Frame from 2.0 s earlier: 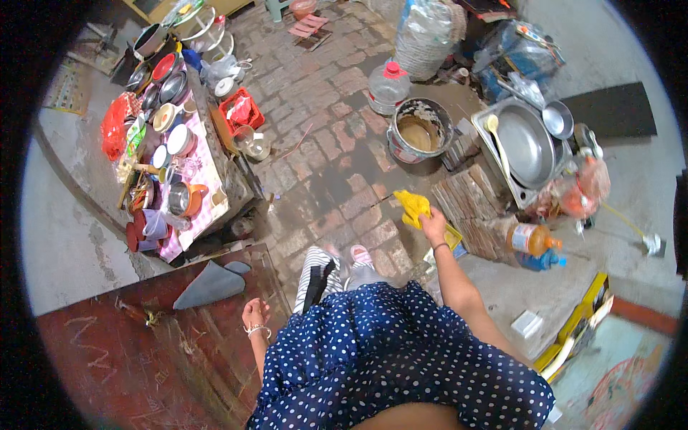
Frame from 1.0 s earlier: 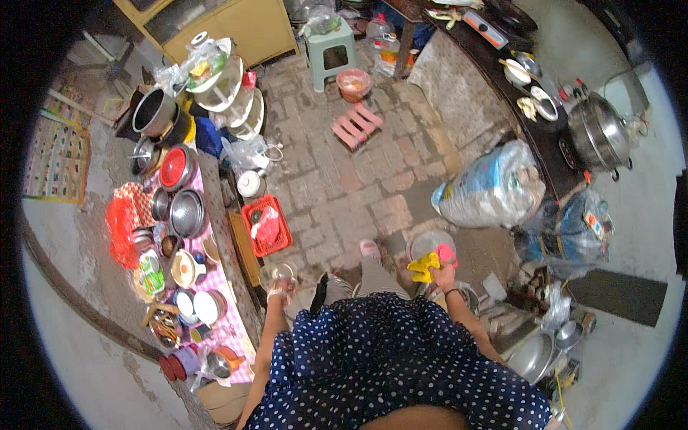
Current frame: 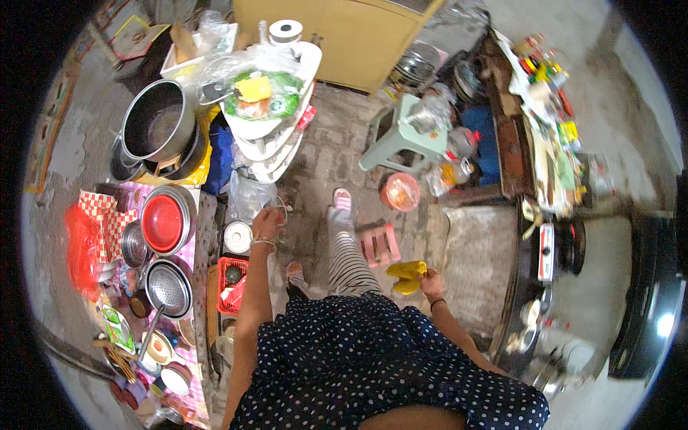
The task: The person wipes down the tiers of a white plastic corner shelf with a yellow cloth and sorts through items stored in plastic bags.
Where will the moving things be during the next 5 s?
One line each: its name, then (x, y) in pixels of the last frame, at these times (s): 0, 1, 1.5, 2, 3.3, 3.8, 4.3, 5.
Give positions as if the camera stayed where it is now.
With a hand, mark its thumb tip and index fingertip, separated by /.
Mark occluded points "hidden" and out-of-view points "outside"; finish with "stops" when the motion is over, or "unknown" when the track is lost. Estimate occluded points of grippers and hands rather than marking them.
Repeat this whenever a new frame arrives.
yellow cloth: (406, 275) (363, 162) (322, 180) (299, 168) (324, 155) (321, 158) (314, 158) (325, 143)
knotted clear plastic bag with dark and green contents: hidden hidden (266, 124) (266, 124) (266, 124) (266, 124) (266, 124) (307, 135)
left hand: (275, 210)/(277, 210) (335, 218)/(335, 221) (329, 226)/(327, 225) (325, 216)/(321, 215) unknown
right hand: (419, 274)/(419, 269) (375, 163)/(373, 160) (326, 185)/(324, 181) (301, 176)/(298, 171) (324, 149)/(322, 145) (322, 152)/(318, 147) (316, 154)/(312, 149) (328, 138)/(325, 134)

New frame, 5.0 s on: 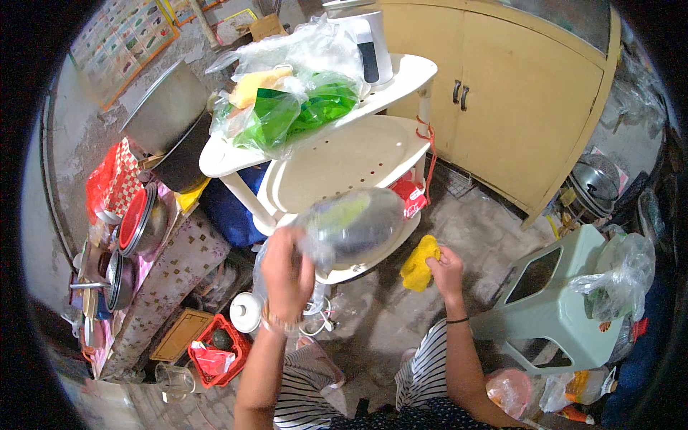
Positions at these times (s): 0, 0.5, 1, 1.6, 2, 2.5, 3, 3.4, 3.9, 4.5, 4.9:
yellow cloth: (420, 263) (435, 168) (312, 183) (334, 177) (332, 173) (342, 175) (342, 174) (308, 181) (403, 153) (377, 157) (357, 141)
knotted clear plastic bag with dark and green contents: (351, 226) (337, 278) (307, 250) (307, 251) (302, 253) (307, 264) (308, 262) (306, 264) (314, 257) (310, 261) (307, 258)
left hand: (303, 254)/(301, 238) (326, 265)/(312, 243) (293, 240)/(285, 224) (290, 242)/(286, 224) (286, 241)/(263, 227) (291, 239)/(279, 217) (291, 236)/(282, 215) (287, 235)/(283, 224) (297, 233)/(290, 216) (291, 236)/(283, 217) (291, 234)/(282, 217)
right hand: (429, 259)/(429, 249) (446, 158)/(447, 148) (317, 209)/(305, 204) (356, 186)/(349, 179) (333, 195)/(326, 190) (354, 197)/(344, 197) (374, 186)/(365, 186) (301, 200)/(298, 200) (388, 138)/(388, 132) (357, 143)/(358, 136) (363, 142)/(360, 133)

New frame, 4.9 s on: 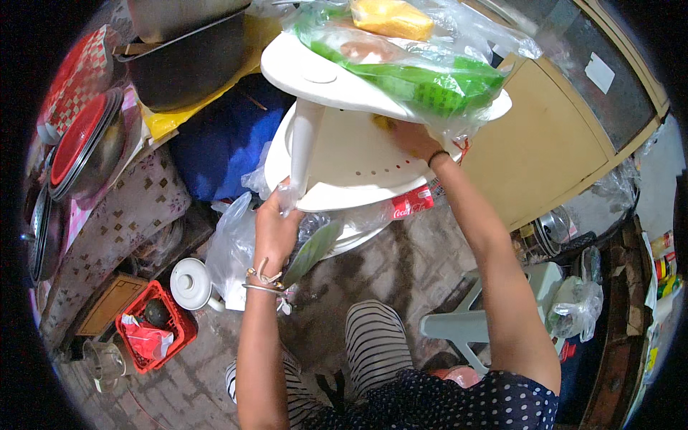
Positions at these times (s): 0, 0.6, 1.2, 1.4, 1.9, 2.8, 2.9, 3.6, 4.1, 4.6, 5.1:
yellow cloth: (383, 123) (373, 129) (376, 150) (367, 139) (374, 150) (332, 143) (317, 150) (281, 135) (309, 169) (346, 192) (372, 190)
left hand: (304, 210)/(294, 184) (296, 211)/(287, 186) (296, 214)/(290, 190) (298, 213)/(293, 187) (292, 213)/(286, 187) (303, 210)/(296, 183) (302, 211)/(296, 184) (308, 209)/(299, 180) (293, 224)/(262, 202) (292, 220)/(266, 187) (296, 220)/(273, 186)
right hand: (391, 127)/(388, 116) (379, 133)/(376, 120) (369, 168)/(367, 159) (378, 153)/(378, 148) (366, 165)/(370, 157) (308, 169)/(302, 161) (319, 151)/(315, 143) (293, 150)/(279, 137) (324, 175)/(309, 172) (325, 214)/(316, 197) (386, 204)/(374, 186)

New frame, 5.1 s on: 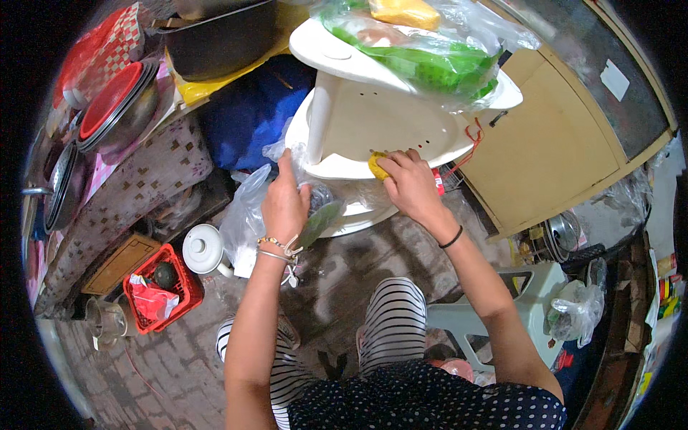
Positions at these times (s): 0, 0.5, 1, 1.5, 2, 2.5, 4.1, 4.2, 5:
yellow cloth: (378, 164) (357, 163) (353, 162) (349, 162) (367, 163) (326, 135) (431, 131) (429, 131) (451, 145)
knotted clear plastic bag with dark and green contents: (320, 209) (317, 211) (317, 210) (314, 212) (318, 213) (327, 214) (317, 218) (319, 217) (312, 220)
left hand: (306, 187)/(287, 154) (301, 189)/(284, 153) (301, 190)/(283, 151) (297, 195)/(282, 153) (302, 197)/(285, 153) (319, 198)/(297, 152) (315, 195)/(296, 150) (314, 195)/(296, 150) (307, 195)/(290, 150)
right hand: (390, 178)/(381, 160) (365, 178)/(354, 159) (360, 176)/(346, 160) (359, 163)/(348, 151) (357, 146)/(345, 133) (301, 108)/(299, 99) (449, 122)/(451, 116) (449, 125)/(451, 120) (460, 147)/(461, 140)

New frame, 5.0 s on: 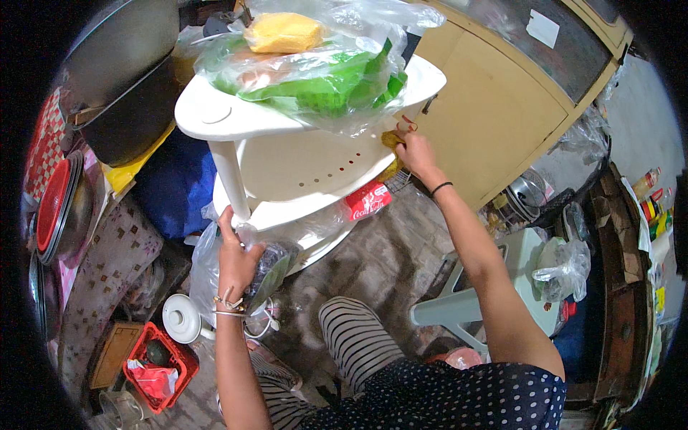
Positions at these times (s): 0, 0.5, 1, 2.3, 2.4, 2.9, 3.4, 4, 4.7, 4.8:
yellow cloth: (392, 147) (440, 157) (354, 136) (362, 140) (365, 143) (376, 133) (353, 142) (356, 155) stops
knotted clear plastic bag with dark and green contents: (271, 269) (272, 268) (277, 263) (275, 261) (276, 260) (285, 255) (273, 263) (279, 267) (275, 268) (273, 270)
left hand: (259, 245)/(229, 205) (261, 245)/(231, 205) (269, 245)/(236, 206) (267, 244)/(238, 205) (266, 245)/(238, 205) (273, 242)/(245, 203) (267, 243)/(240, 203) (267, 241)/(237, 201) (264, 239)/(235, 200) (261, 240)/(231, 201)
right hand: (403, 147)/(402, 138) (449, 142)/(446, 147) (358, 125)/(354, 113) (364, 129)/(339, 124) (365, 129)/(341, 123) (366, 125)/(350, 118) (354, 139)/(345, 131) (290, 353)/(266, 335) (283, 428)/(252, 415) (283, 428)/(252, 414)

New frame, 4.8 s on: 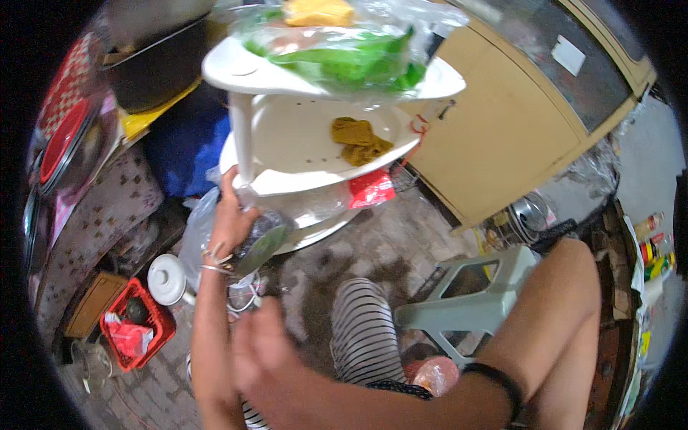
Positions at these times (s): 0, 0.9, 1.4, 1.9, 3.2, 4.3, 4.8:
yellow cloth: (359, 141) (364, 128) (363, 124) (342, 124) (354, 123) (283, 149) (314, 140)
right hand: (241, 393)/(211, 372) (366, 133)/(359, 125) (362, 125)/(346, 113) (355, 127)/(342, 110) (352, 118)/(343, 106) (297, 163)/(287, 168) (314, 156)/(300, 155)

